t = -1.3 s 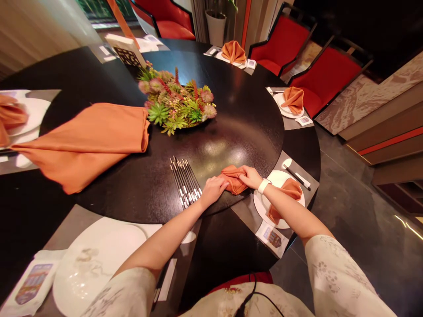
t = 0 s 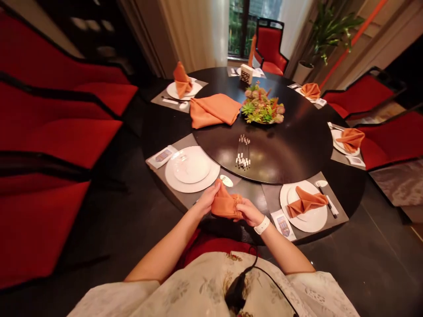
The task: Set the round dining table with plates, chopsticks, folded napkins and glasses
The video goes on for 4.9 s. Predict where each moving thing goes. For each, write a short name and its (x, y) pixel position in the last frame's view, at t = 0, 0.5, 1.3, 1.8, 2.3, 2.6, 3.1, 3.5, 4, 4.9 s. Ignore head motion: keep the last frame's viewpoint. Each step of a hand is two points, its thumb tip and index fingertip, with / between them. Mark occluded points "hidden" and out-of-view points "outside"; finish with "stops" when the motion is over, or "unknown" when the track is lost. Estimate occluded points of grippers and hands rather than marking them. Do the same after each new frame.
folded orange napkin: (226, 204) (168, 163) (166, 149) (173, 152) stops
bundle of black chopsticks: (243, 152) (243, 152) (243, 152) (243, 152) (243, 152) (242, 151) (238, 150) (227, 155) (190, 174) (189, 173)
left hand: (221, 183)/(225, 190) (186, 163)/(187, 162) (175, 152)/(179, 153) (174, 152)/(178, 155) (163, 148)/(169, 151) (152, 144)/(156, 147) (159, 141)/(162, 143) (160, 132)/(167, 136) (202, 150)/(209, 150) (199, 157)/(199, 158)
right hand: (233, 209)/(227, 200) (191, 177)/(192, 174) (201, 170)/(195, 173) (200, 176)/(200, 179) (236, 159)/(251, 152) (236, 159)/(249, 154) (235, 159)/(243, 157) (217, 158)/(219, 159) (179, 171)/(188, 176) (182, 171)/(188, 173)

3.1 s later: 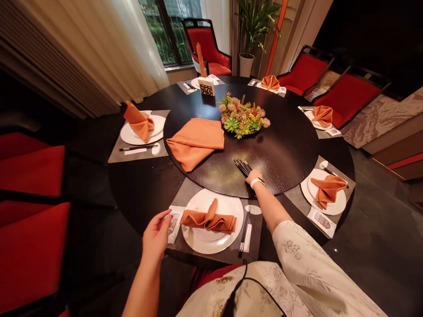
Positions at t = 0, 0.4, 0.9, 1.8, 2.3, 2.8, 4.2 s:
bundle of black chopsticks: (245, 170) (249, 185) (246, 237) (251, 241) (251, 242) (252, 244) (253, 245)
left hand: (172, 214)/(171, 211) (181, 210)/(183, 205) (247, 206)/(244, 197) (252, 217)/(243, 214) (253, 220)/(245, 220) (255, 220)/(247, 220) (263, 224)/(255, 227)
right hand: (248, 180)/(253, 174) (242, 194)/(242, 193) (237, 244)/(238, 238) (244, 244)/(239, 235) (248, 244)/(240, 243) (250, 245)/(242, 244) (251, 248)/(238, 249)

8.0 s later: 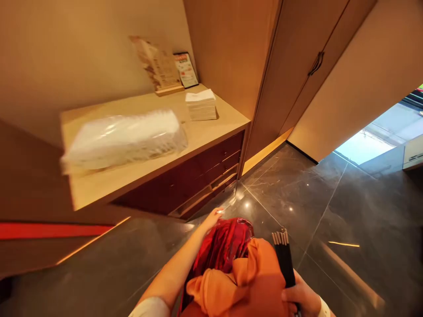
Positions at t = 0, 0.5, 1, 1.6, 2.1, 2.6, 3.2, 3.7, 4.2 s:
bundle of black chopsticks: (286, 269) (286, 218) (286, 197) (276, 204) (253, 186) (245, 192) (241, 200) stops
stack of orange cloth napkins: (241, 282) (258, 227) (264, 206) (260, 199) (236, 190) (226, 191) hidden hidden hidden
dark red drawer with printed packets: (208, 199) (208, 199) (208, 200) (215, 207) (217, 212) (219, 216) (205, 186) hidden hidden
dark red drawer with cutlery trays: (192, 171) (192, 171) (192, 171) (192, 171) (192, 171) (192, 171) (192, 171) (199, 173) (222, 201)
left hand: (223, 215)/(224, 211) (226, 185)/(224, 185) (227, 189)/(227, 189) (234, 195)/(234, 197) unknown

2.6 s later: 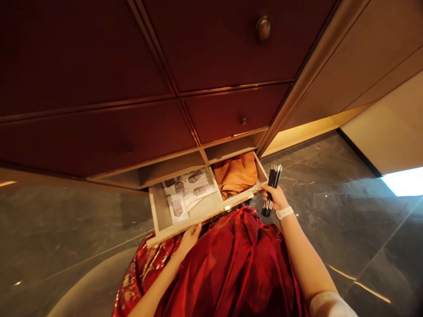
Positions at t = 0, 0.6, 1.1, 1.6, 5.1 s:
bundle of black chopsticks: (271, 189) (311, 257) hidden hidden hidden
dark red drawer with printed packets: (211, 214) (172, 138) hidden hidden hidden
dark red drawer with cutlery trays: (152, 44) (152, 44) (204, 134) (227, 222) hidden
left hand: (206, 216)/(204, 227) outside (2, 101)/outside unknown
right hand: (260, 185)/(267, 186) (269, 259)/(279, 241) unknown

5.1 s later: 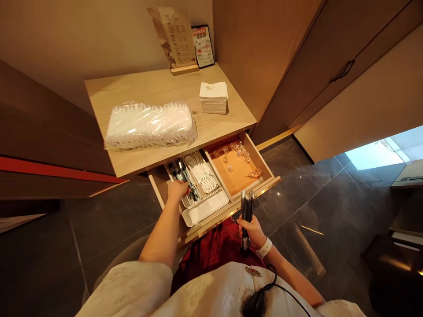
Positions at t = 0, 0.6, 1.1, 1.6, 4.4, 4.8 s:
bundle of black chopsticks: (247, 222) (232, 205) (215, 153) (203, 119) stops
dark red drawer with cutlery trays: (231, 211) (231, 211) (225, 208) (212, 188) (195, 153) (195, 153)
left hand: (189, 186)/(190, 186) (221, 198)/(226, 195) (225, 224)/(231, 220) (209, 203)/(218, 195) (209, 203)/(205, 206) (206, 202)/(205, 205)
right hand: (236, 220)/(241, 220) (222, 208)/(224, 207) unknown

